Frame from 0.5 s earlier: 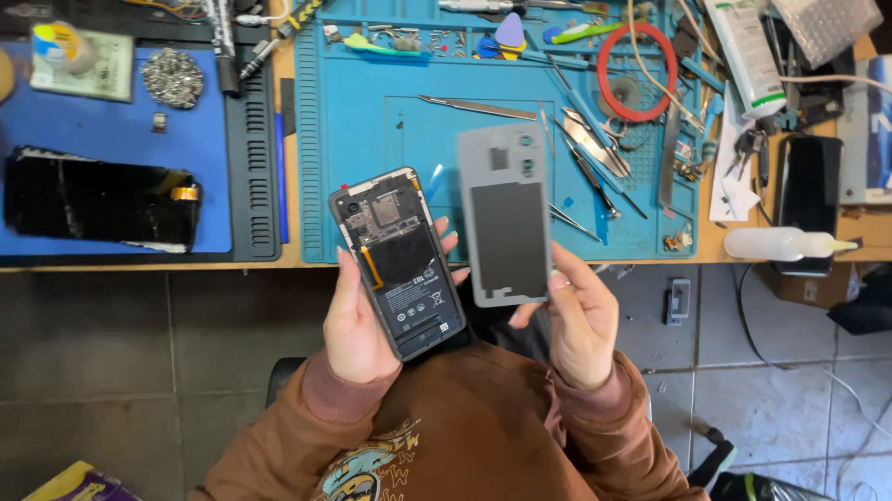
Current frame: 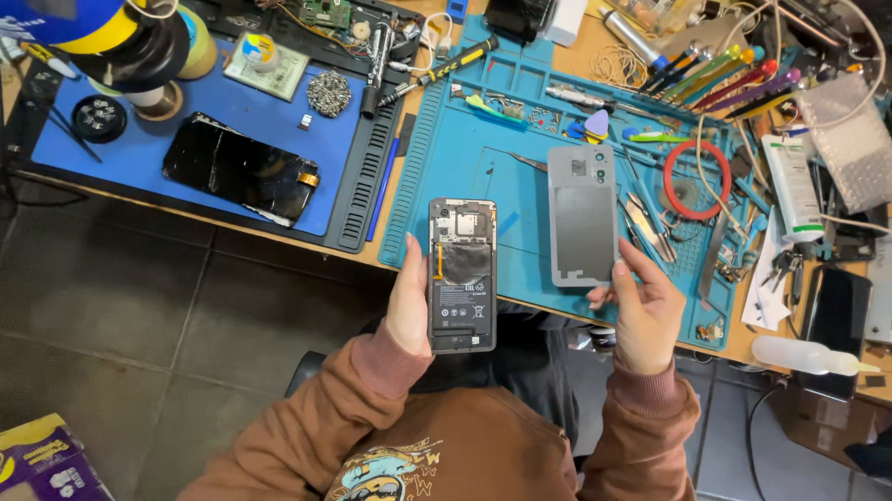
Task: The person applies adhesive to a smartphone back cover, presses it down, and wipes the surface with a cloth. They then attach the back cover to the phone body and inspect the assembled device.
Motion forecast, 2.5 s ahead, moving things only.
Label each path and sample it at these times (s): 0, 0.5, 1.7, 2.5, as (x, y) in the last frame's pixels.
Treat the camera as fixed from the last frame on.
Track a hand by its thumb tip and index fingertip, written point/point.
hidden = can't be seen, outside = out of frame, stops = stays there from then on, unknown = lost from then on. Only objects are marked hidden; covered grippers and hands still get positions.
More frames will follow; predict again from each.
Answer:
opened smartphone body with exposed battery: (463, 276) (461, 260) (486, 254) (486, 254)
gray smartphone back cover: (583, 216) (571, 192) stops
left hand: (425, 233)/(481, 233) (419, 258)/(451, 242) (460, 315)/(479, 300) (448, 330)/(446, 335)
right hand: (622, 275)/(623, 253) (573, 273)/(611, 241) (510, 309)/(558, 231) (800, 429)/(809, 425)

